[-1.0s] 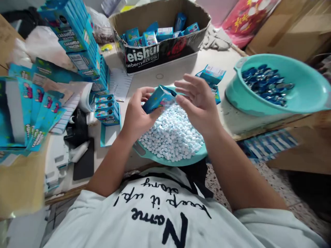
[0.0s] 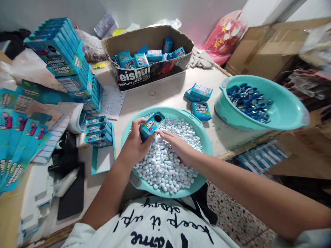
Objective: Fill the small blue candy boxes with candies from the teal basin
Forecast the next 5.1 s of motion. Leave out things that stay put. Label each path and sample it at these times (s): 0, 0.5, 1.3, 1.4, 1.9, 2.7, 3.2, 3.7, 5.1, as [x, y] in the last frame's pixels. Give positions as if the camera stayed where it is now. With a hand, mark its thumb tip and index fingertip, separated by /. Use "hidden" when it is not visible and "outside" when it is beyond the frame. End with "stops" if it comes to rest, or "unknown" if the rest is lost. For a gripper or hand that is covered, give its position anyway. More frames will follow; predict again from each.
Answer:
small blue candy box: [152, 125] [153, 127] [154, 132] [155, 132] [155, 135] [156, 136] [155, 136] [156, 135] [145, 129]
handful of white and blue candies: hidden hidden [186, 108] [189, 109] [183, 114] [180, 114] [179, 116] [172, 118] hidden
left hand: [163, 131]/[155, 120] [160, 132]/[156, 122] [163, 136]/[161, 124] [163, 136]/[161, 124] [163, 138]/[162, 125] [163, 139]/[163, 125] [164, 139]/[162, 125] [164, 139]/[162, 124] [160, 132]/[150, 117]
right hand: [167, 130]/[161, 130] [168, 123]/[155, 128] [206, 85]/[201, 89] [207, 87]/[200, 93] [203, 89]/[196, 102] [195, 94]/[191, 101] [199, 90]/[193, 105] [195, 91]/[188, 105] [162, 115]/[157, 115]

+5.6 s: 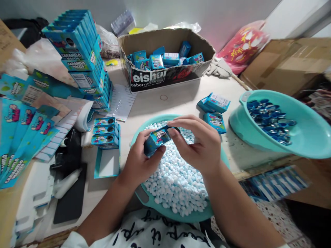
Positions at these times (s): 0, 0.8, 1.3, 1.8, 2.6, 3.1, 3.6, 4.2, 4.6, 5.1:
small blue candy box: [158, 139] [158, 132] [163, 135] [165, 133] [173, 140] [171, 144] [169, 140] stops
handful of white and blue candies: hidden hidden hidden hidden [200, 139] [197, 124] [192, 123] [191, 126] [190, 126] [188, 133]
left hand: [173, 144]/[166, 129] [170, 139]/[163, 129] [175, 141]/[170, 127] [173, 141]/[172, 127] [173, 147]/[179, 132] [171, 149]/[179, 134] [174, 146]/[176, 132] stops

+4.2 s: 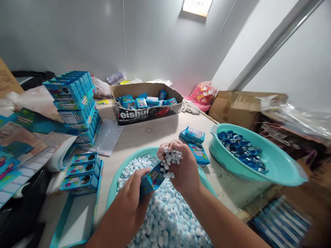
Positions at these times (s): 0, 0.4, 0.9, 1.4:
small blue candy box: [153, 180] [154, 179] [152, 179] [142, 171]
handful of white and blue candies: [170, 160] [168, 160] [166, 167] hidden
left hand: [157, 185]/[159, 169] [157, 185]/[159, 168] [157, 185]/[158, 167] [154, 176]/[149, 160]
right hand: [181, 143]/[181, 150] [179, 143]/[178, 146] [188, 141]/[177, 149] [161, 164]/[157, 163]

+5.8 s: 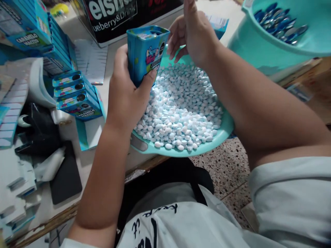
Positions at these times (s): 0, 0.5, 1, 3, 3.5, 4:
small blue candy box: [146, 55] [174, 81] [144, 57] [159, 40] stops
left hand: [168, 71]/[152, 52] [167, 77]/[164, 41] [156, 62]/[144, 45] unknown
right hand: outside/[176, 42] [172, 24]/[182, 44] outside/[181, 33] unknown

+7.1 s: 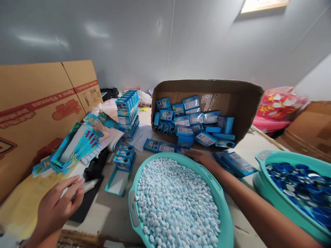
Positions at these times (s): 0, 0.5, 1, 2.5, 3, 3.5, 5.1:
bunch of small blue candy boxes: [182, 149] [185, 150] [168, 126] [155, 141] stops
left hand: [89, 179]/[91, 180] [96, 180]/[98, 179] [129, 182]/[124, 171] [130, 166]/[130, 171] [125, 189]/[126, 195] [128, 189]/[128, 195] [126, 190]/[121, 201]
right hand: [197, 158]/[190, 151] [201, 148]/[195, 146] [184, 116]/[178, 115] [165, 137]/[167, 136] [143, 143]/[142, 140] [137, 148]/[137, 144] unknown

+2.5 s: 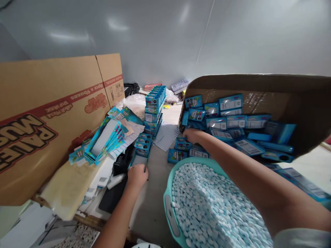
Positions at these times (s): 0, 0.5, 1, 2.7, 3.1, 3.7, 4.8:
left hand: [154, 165]/[153, 170] [149, 188]/[149, 194] [152, 189]/[152, 195] [153, 191]/[147, 200] [153, 191]/[146, 201] [186, 203]/[177, 201] [156, 149]/[154, 145]
right hand: [191, 140]/[193, 138] [168, 143]/[166, 140] [159, 146]/[159, 143] unknown

